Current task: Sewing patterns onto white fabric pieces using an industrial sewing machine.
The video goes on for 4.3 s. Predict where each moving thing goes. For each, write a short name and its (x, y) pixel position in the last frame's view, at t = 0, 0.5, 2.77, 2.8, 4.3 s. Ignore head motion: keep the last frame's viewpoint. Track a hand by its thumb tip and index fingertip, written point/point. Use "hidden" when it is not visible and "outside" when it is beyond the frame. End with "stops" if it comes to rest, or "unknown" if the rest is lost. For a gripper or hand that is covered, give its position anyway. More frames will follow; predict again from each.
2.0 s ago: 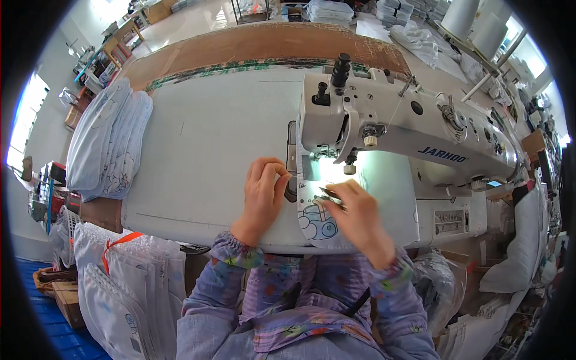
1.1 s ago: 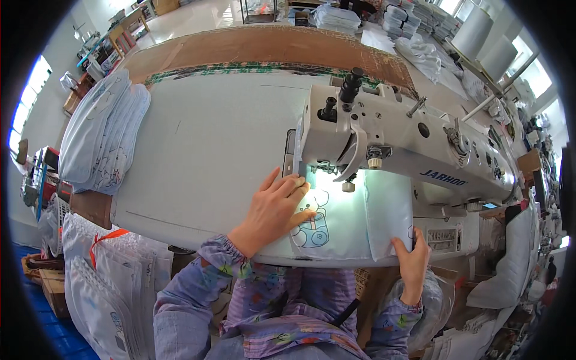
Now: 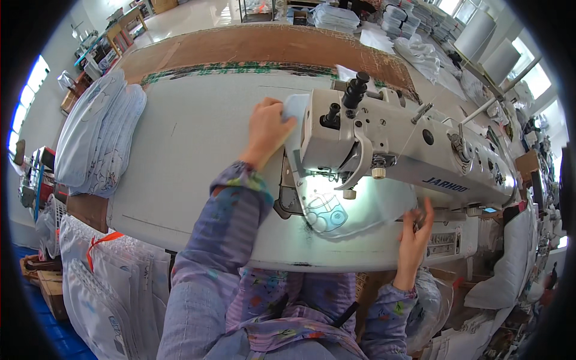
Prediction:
white cartoon-printed fabric piece: (353, 184) (282, 129) (94, 324) (95, 324) (98, 328)
small dark thread snips: (417, 224) (347, 205) (369, 192) (370, 192) (369, 211)
left hand: (292, 120)/(283, 116) (257, 183)/(252, 173) (125, 357)/(114, 352) (125, 357)/(115, 351) (94, 184)/(83, 167)
right hand: (408, 217)/(422, 202) (341, 205)/(345, 196) (360, 187)/(360, 182) (361, 187)/(361, 181) (364, 204)/(363, 200)

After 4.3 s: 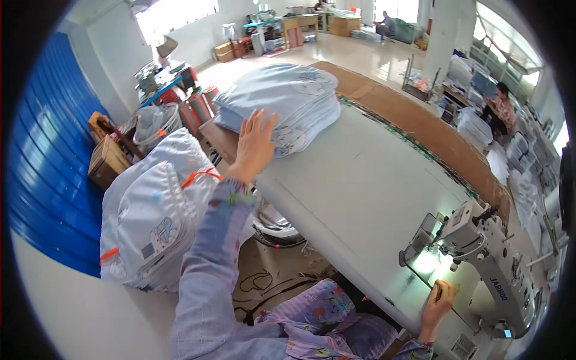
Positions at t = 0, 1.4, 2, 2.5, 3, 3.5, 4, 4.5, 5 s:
white cartoon-printed fabric piece: (277, 94) (340, 220) (348, 220) (357, 229) (356, 228) (357, 229) (364, 224) (367, 219) (369, 217)
small dark thread snips: (438, 293) (382, 331) (408, 331) (431, 330) (416, 300) (391, 310) (404, 295) stops
small gray fabric patch: hidden hidden hidden (426, 314) (407, 262) (407, 263) (418, 257) (417, 256) (422, 251)
left hand: (268, 138)/(270, 118) (390, 254)/(401, 248) (396, 255)/(402, 249) (398, 257)/(404, 252) (398, 263)/(407, 259) (399, 264)/(406, 262) (410, 255)/(418, 251) (411, 254)/(420, 251) (408, 258)/(415, 258)
right hand: (438, 287)/(439, 284) (384, 325)/(388, 321) outside (429, 319)/(426, 323) (409, 288)/(414, 285) (386, 301)/(397, 288) (402, 287)/(412, 276) (398, 287)/(408, 277) (398, 288)/(407, 277)

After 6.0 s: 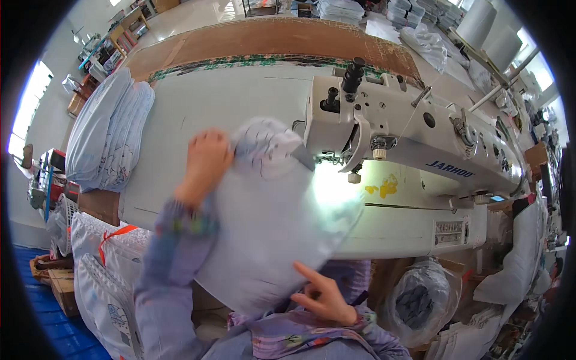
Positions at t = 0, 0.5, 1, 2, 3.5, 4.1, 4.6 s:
white cartoon-printed fabric piece: (275, 220) (302, 240) (300, 227) (361, 191) (359, 185) (310, 124) (303, 110)
small dark thread snips: (314, 293) (378, 286) (364, 290) hidden (417, 237) hidden hidden
small gray fabric patch: (304, 157) (313, 169) (309, 159) (310, 173) hidden (308, 162) (301, 163)
left hand: (232, 152)/(226, 148) (310, 191)/(307, 173) (308, 178)/(307, 160) (293, 186)/(297, 174) (312, 183)/(308, 164) (271, 134)/(260, 136) (256, 119)/(236, 99)
right hand: (299, 293)/(300, 262) (357, 285)/(358, 271) (349, 294)/(347, 277) (338, 188)/(340, 171) (400, 237)/(422, 205) (401, 148)/(405, 148) (390, 149)/(389, 153)

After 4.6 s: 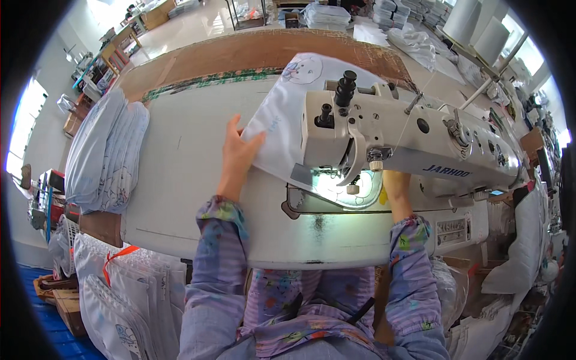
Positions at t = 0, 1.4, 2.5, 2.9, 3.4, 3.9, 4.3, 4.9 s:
white cartoon-printed fabric piece: (301, 121) (291, 113) (98, 334) (112, 328) stops
white cartoon-printed fabric piece: (93, 146) (93, 146) (93, 146) (93, 146) (94, 151) (96, 146) (104, 142) (223, 212)
small dark thread snips: hidden hidden (398, 141) (400, 148) (414, 218) (396, 236) (393, 243) (318, 233)
small gray fabric patch: (302, 175) (301, 163) outside outside stops
left hand: (256, 133)/(235, 114) (257, 145)/(258, 131) outside (119, 355)/(113, 357) (105, 168)/(96, 157) (101, 167)/(98, 159) (112, 169)/(113, 150) (298, 215)/(297, 197)
right hand: (390, 155)/(389, 158) (387, 155)/(387, 161) (389, 141)/(391, 132) (391, 145)/(391, 138) (408, 209)/(406, 204) (385, 229)/(383, 225) (382, 233)/(380, 229) (310, 238)/(310, 214)

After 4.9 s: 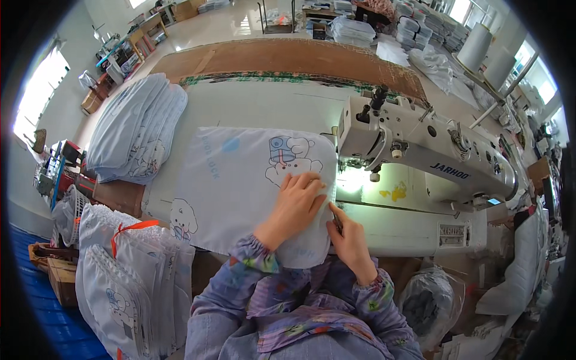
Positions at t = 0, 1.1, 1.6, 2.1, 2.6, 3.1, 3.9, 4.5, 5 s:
white cartoon-printed fabric piece: (252, 193) (262, 192) (261, 191) (260, 191) (258, 191) (267, 179) (266, 170) (269, 158) (283, 187)
small dark thread snips: (337, 220) hidden hidden (347, 224) (339, 252) (350, 221) (346, 223) (350, 211) (311, 284)
small gray fabric patch: hidden hidden (420, 259) (329, 201) (328, 197) (341, 182) (340, 176) (338, 162) (330, 162)
left hand: (322, 202)/(324, 186) (315, 190)/(321, 179) (311, 198)/(320, 184) (320, 203)/(325, 195) (321, 202)/(326, 192) (334, 185)/(340, 175) (330, 185)/(336, 181) (325, 162)/(332, 162) (272, 126)/(266, 120)
right hand: (330, 225)/(332, 204) (405, 307)/(409, 308) (420, 265)/(424, 262) (344, 227)/(336, 211) (327, 247)/(332, 226) (343, 219)/(347, 201) (338, 219)/(341, 201) (340, 212)/(345, 193) (296, 285)/(297, 250)

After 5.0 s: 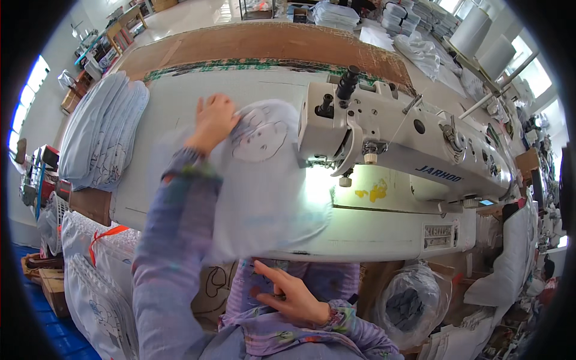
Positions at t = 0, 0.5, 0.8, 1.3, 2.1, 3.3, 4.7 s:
white cartoon-printed fabric piece: (252, 184) (298, 249) (293, 237) (295, 229) (343, 233) (367, 198) (361, 175)
small dark thread snips: (280, 295) (377, 285) (364, 289) (367, 296) hidden hidden hidden
small gray fabric patch: (301, 157) (308, 173) (307, 165) (306, 163) (298, 162) (305, 173) (299, 157)
left hand: (235, 120)/(229, 113) (297, 200)/(296, 182) (305, 190)/(302, 172) (307, 187)/(302, 164) (301, 192)/(300, 170) (296, 188)/(294, 183) (301, 106)/(293, 107)
right hand: (265, 295)/(263, 260) (359, 280)/(357, 272) (344, 285)/(342, 277) (353, 297)/(359, 274) (405, 220)/(406, 212) (308, 198)/(310, 184) (355, 221)/(361, 196)

